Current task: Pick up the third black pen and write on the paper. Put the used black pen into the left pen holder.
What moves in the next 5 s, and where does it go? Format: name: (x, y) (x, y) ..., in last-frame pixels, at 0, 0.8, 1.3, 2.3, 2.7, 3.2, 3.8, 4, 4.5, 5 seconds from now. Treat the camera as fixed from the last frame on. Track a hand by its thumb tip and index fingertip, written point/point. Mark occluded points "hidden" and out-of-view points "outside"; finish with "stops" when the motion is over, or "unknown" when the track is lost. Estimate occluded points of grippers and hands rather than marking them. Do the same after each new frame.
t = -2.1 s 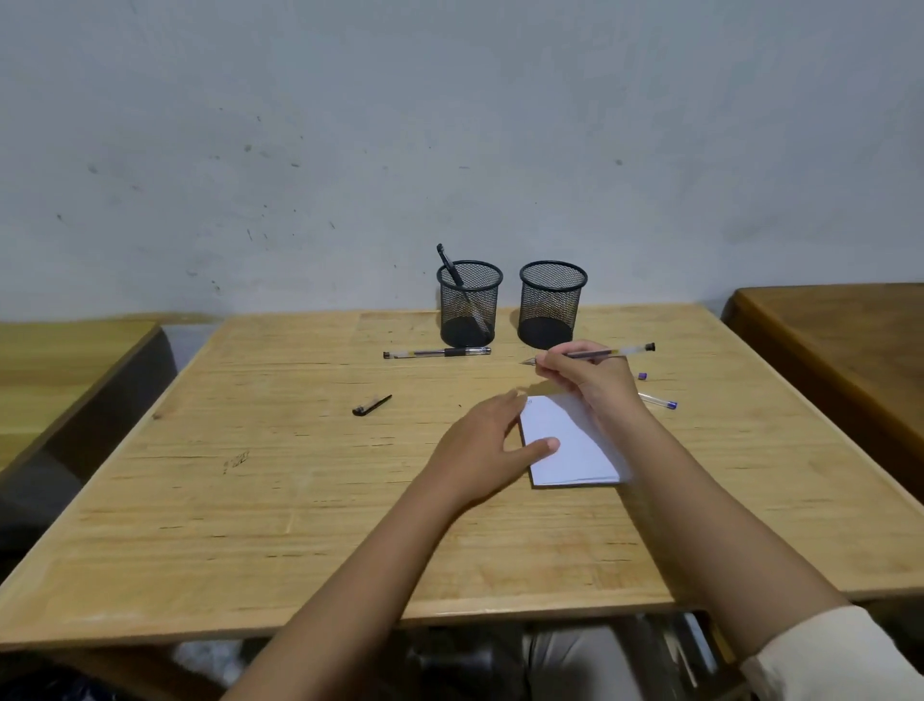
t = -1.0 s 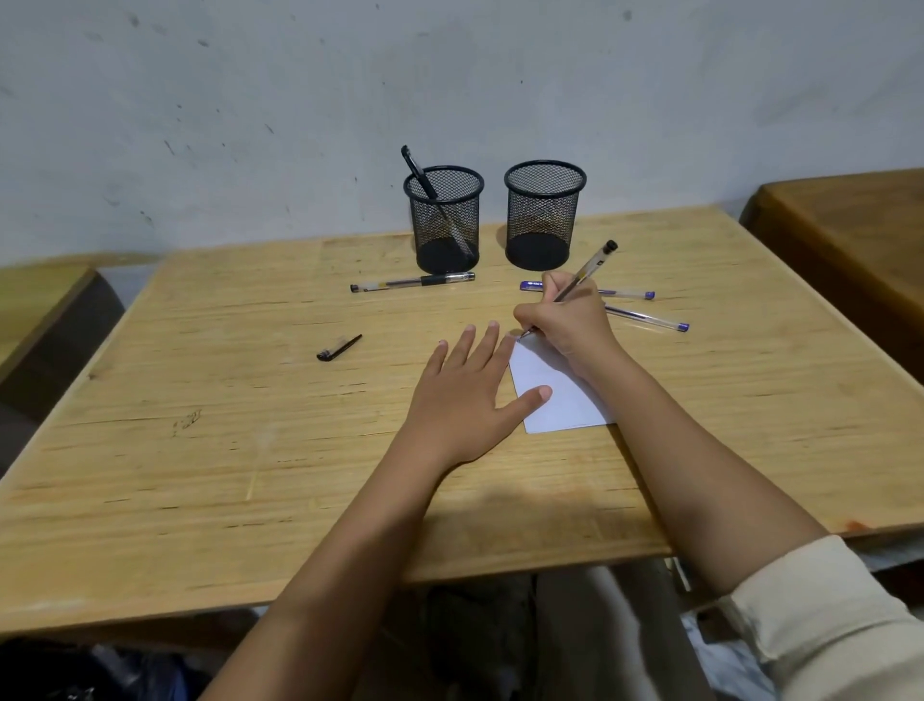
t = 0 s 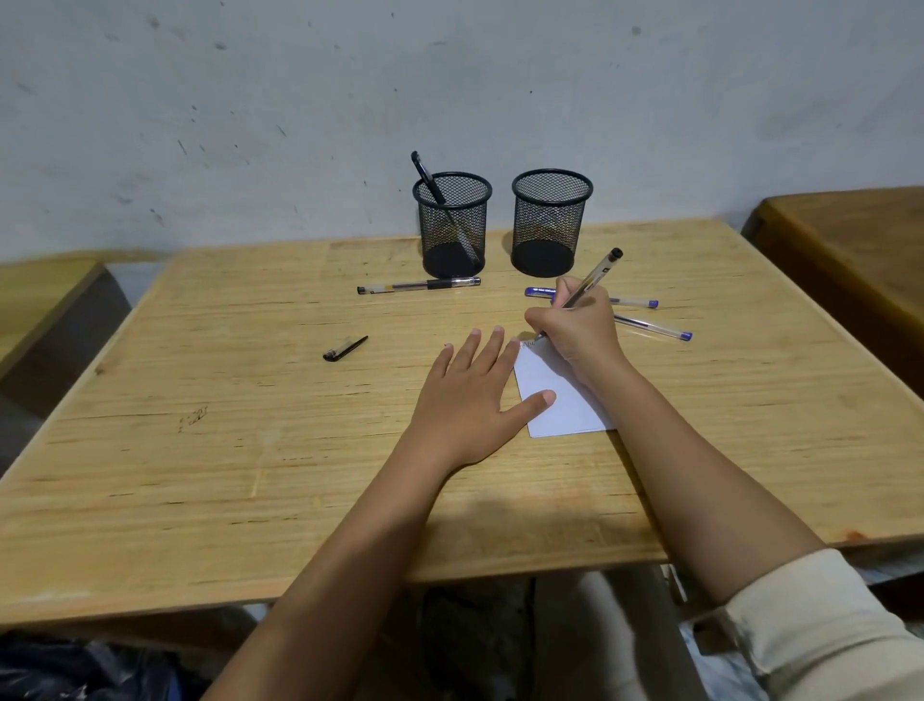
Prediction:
black gel pen: (582, 292) (609, 300) (592, 262) (529, 282) (521, 292) (526, 264) (473, 188) (529, 117) (466, 194) (444, 205)
black pen cap: (344, 350) (344, 350) (344, 350) (423, 320) (435, 311) (441, 279) (449, 99) (568, 31) (457, 141) (421, 155)
left hand: (546, 389)/(517, 331) (544, 392)/(516, 333) (494, 344)/(468, 307) (431, 330)/(423, 317) (441, 312)/(434, 307) (443, 283)/(436, 274) (409, 134)/(410, 118) (440, 193)/(409, 177) (458, 207)/(432, 172) (423, 244)/(386, 207)
right hand: (526, 317)/(553, 312) (541, 299)/(566, 296) (549, 260)/(539, 251) (477, 295)/(468, 287) (472, 303)/(463, 288) (499, 261)/(493, 251) (466, 219)/(467, 199) (499, 133)/(514, 120) (468, 166)/(469, 178) (460, 200)/(448, 194)

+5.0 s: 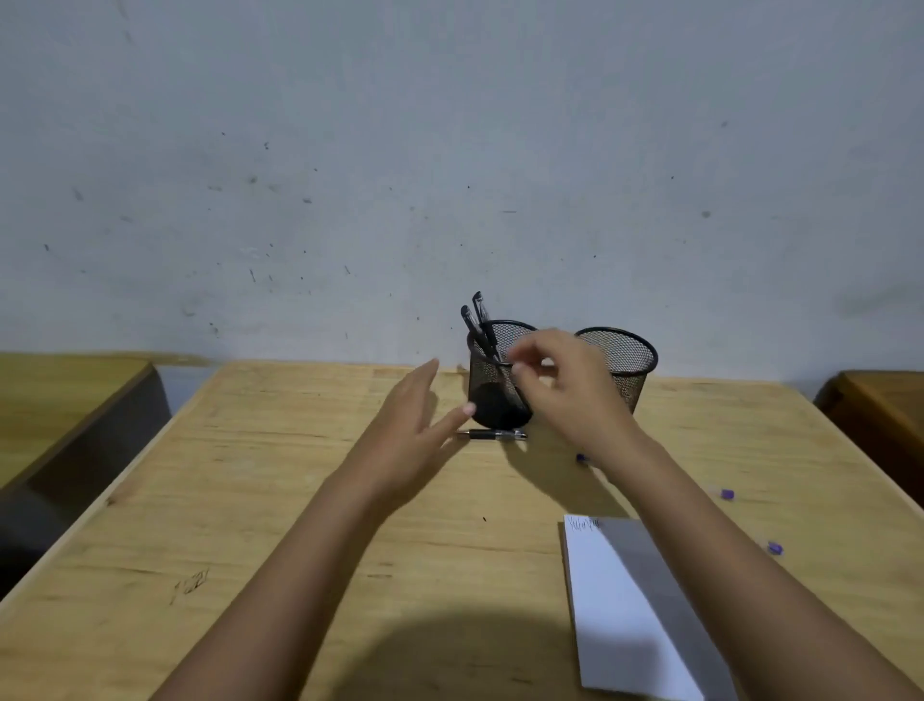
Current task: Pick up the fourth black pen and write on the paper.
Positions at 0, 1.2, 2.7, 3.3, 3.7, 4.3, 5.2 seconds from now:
black gel pen: (474, 434) (500, 398) (660, 464) (673, 469) (675, 482) (662, 479) (663, 475)
black pen cap: (510, 435) (426, 450) (407, 518) stops
left hand: (473, 405)/(438, 354) (421, 458)/(426, 450) (414, 520)/(418, 503) (610, 584)/(592, 518) (609, 604)/(584, 514) stops
right hand: (518, 365)/(505, 357) (487, 414)/(498, 401) (602, 475)/(602, 458) (618, 470)/(621, 474) (601, 496)/(625, 493) (603, 510)/(641, 511) (604, 505)/(642, 509)

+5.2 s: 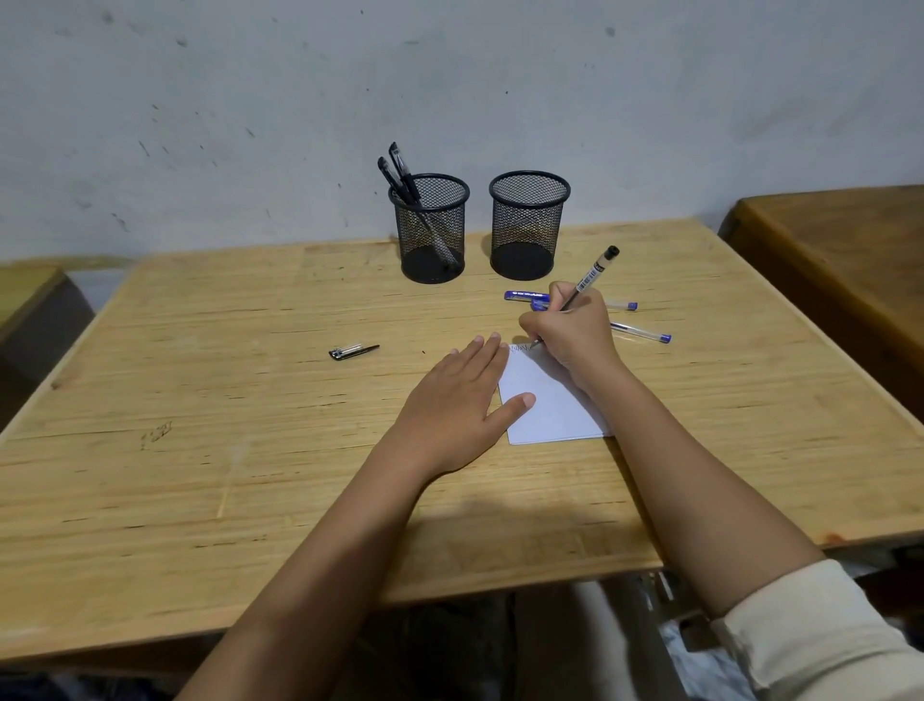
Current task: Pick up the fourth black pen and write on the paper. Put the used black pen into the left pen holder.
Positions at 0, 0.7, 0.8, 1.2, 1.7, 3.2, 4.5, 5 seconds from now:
black gel pen: (576, 293) (578, 290) (577, 289) (597, 308) (571, 272) (493, 300) (484, 115) (451, 182)
black pen cap: (352, 351) (352, 351) (352, 351) (352, 351) (352, 351) (408, 318) (519, 37) (452, 132)
left hand: (527, 390)/(508, 335) (526, 390)/(507, 335) (527, 390)/(508, 335) (527, 392)/(507, 336) (515, 381)/(498, 328) (409, 325)/(411, 311) (451, 212)/(419, 178) (441, 205)/(412, 170)
right hand: (525, 324)/(554, 316) (526, 322)/(556, 317) (527, 322)/(557, 317) (531, 305)/(554, 302) (525, 282)/(518, 271) (441, 315)/(434, 300) (463, 131)/(471, 125) (437, 167)/(446, 179)

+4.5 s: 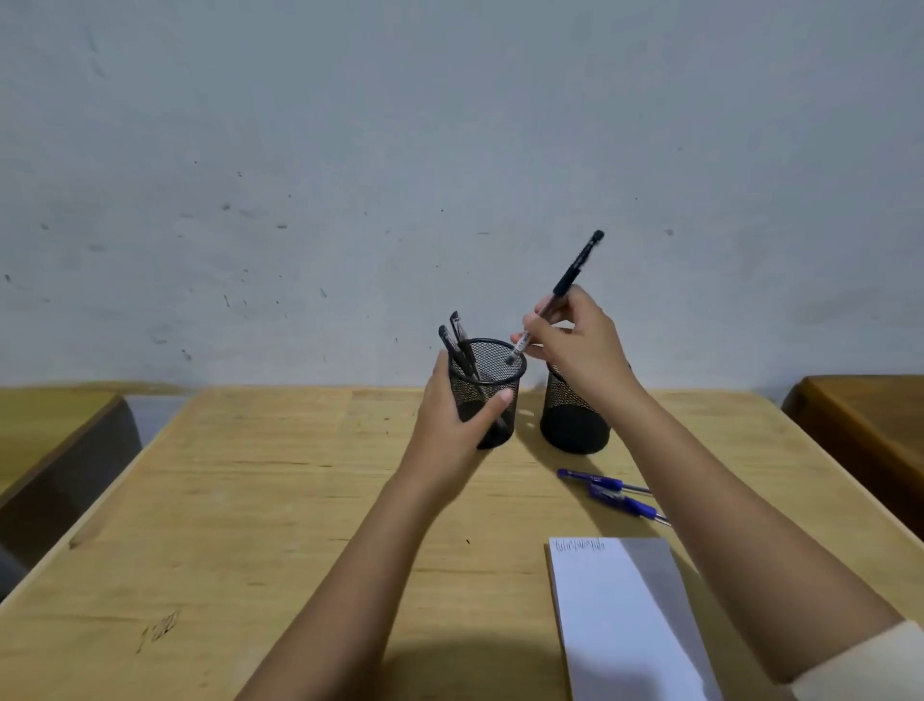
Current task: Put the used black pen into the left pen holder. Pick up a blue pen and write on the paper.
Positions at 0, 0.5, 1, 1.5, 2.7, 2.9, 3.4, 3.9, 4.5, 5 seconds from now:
black gel pen: (550, 304) (509, 354) (485, 375) stops
black pen cap: (589, 246) (515, 311) (469, 329) stops
blue gel pen: (654, 515) (654, 515) (654, 515) (653, 508) (587, 510) (579, 513) (577, 512) (582, 511) (636, 497) (678, 500)
blue pen cap: (605, 496) (605, 496) (605, 496) (605, 496) (481, 520) (474, 525) (478, 531) (480, 542) (412, 546) (404, 550)
left hand: (510, 390)/(480, 351) (499, 380)/(472, 342) (471, 432)/(440, 394) (454, 530)/(421, 477) (474, 521)/(489, 513) (466, 522)/(479, 516) (468, 529)/(483, 515) (482, 535)/(496, 533) (419, 541)/(425, 537) (426, 540)/(408, 517)
right hand: (528, 316)/(536, 311) (498, 341)/(504, 349) (598, 388)/(590, 387) (648, 513)/(640, 505) (536, 526)/(527, 510) (526, 531)/(520, 515) (527, 531)/(524, 514) (529, 532)/(528, 515) (585, 508)/(582, 496) (613, 504)/(620, 496)

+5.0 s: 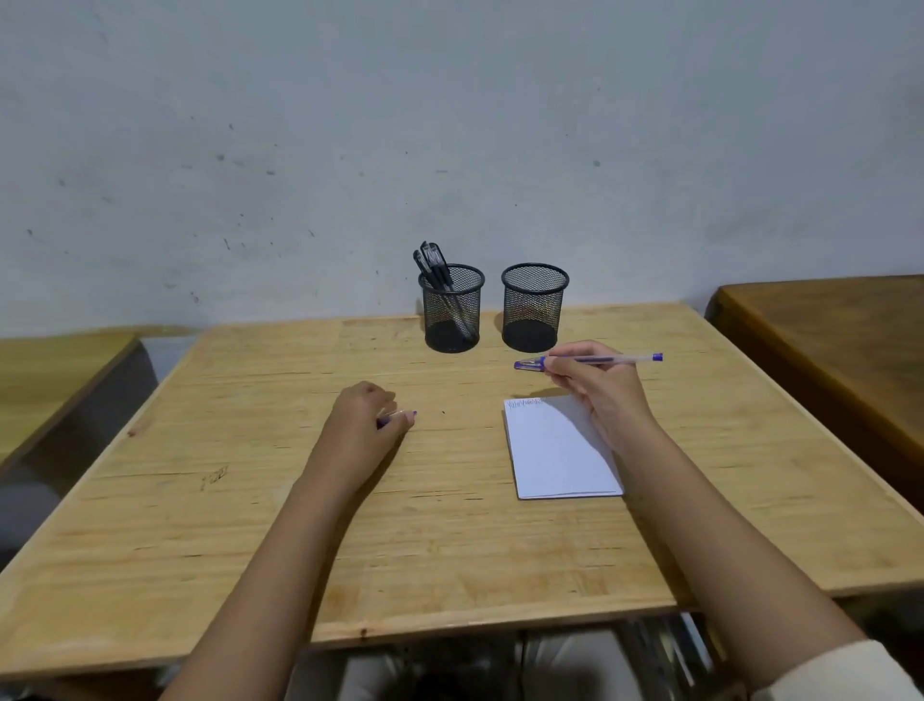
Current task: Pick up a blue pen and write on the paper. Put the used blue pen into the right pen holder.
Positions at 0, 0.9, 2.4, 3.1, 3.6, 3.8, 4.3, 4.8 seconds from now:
blue gel pen: (595, 360) (592, 365) (592, 360) (601, 366) (609, 357) (585, 349) (580, 360) (567, 364)
blue pen cap: (394, 418) (395, 415) (395, 415) (395, 415) (399, 414) (428, 394) (495, 385) (488, 368)
left hand: (410, 408)/(396, 398) (549, 451)/(527, 397) (548, 449)/(524, 398) (533, 427)/(510, 383) (396, 410)/(397, 407) (424, 400)/(431, 396) (490, 388)/(495, 376) (495, 369)/(494, 360)
right hand: (546, 364)/(550, 356) (546, 392)/(571, 384) (545, 388)/(568, 381) (566, 362)/(561, 351) (570, 354)/(569, 344) (548, 352)/(542, 347) (537, 366)/(530, 360) (531, 367)/(515, 354)

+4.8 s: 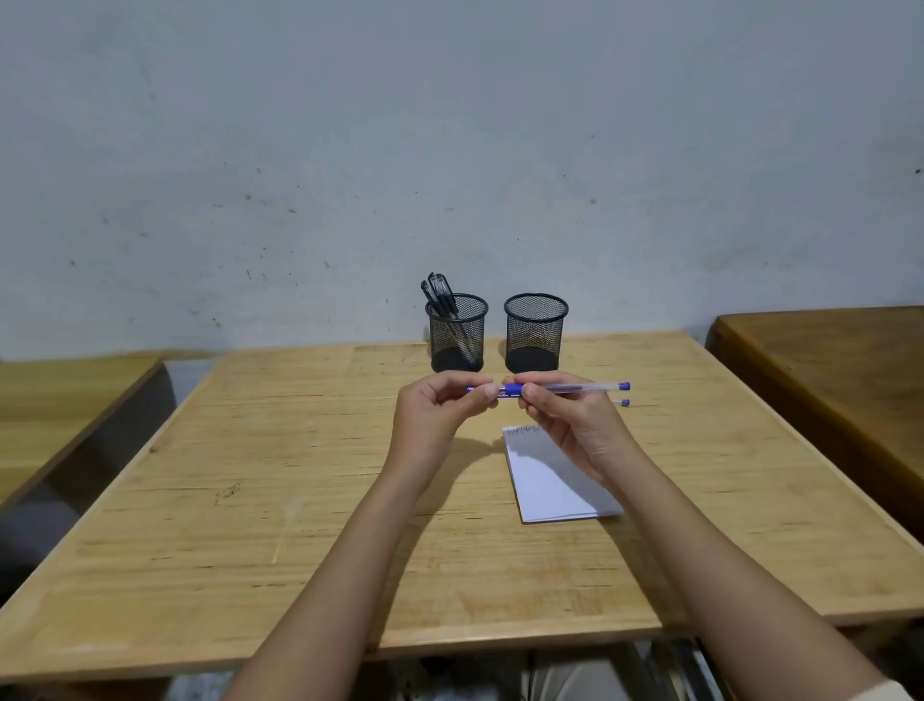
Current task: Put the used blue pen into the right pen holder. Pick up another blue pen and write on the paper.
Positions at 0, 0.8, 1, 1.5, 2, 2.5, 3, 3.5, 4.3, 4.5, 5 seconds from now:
blue gel pen: (560, 387) (579, 357) (546, 349) (595, 298) (582, 282) (559, 313) (532, 331) stops
blue pen cap: (487, 390) (502, 360) (485, 331) (606, 245) (611, 244) (566, 284) (539, 310) stops
blue gel pen: (619, 402) (619, 402) (619, 402) (619, 402) (619, 402) (619, 402) (580, 371) (559, 357) (551, 356) (551, 356) (606, 360)
blue pen cap: (530, 390) (530, 390) (530, 390) (530, 390) (530, 390) (530, 390) (530, 390) (501, 380) (481, 378) (484, 381) (419, 399)
left hand: (494, 392)/(492, 383) (507, 368)/(506, 357) (493, 335)/(489, 322) (532, 281)/(522, 281) (545, 307)/(504, 292) (541, 311)/(503, 295) (500, 417)/(482, 384) (510, 376)/(505, 370) (487, 373)/(492, 364) (486, 374)/(493, 368) (423, 399)/(425, 392)
right hand: (525, 390)/(512, 378) (558, 366)/(546, 350) (573, 370)/(568, 349) (582, 331)/(586, 313) (569, 281)/(564, 288) (555, 309)/(560, 287) (579, 397)/(568, 384) (565, 376)/(549, 371) (521, 370)/(519, 361) (516, 372)/(518, 362) (559, 373)/(570, 365)

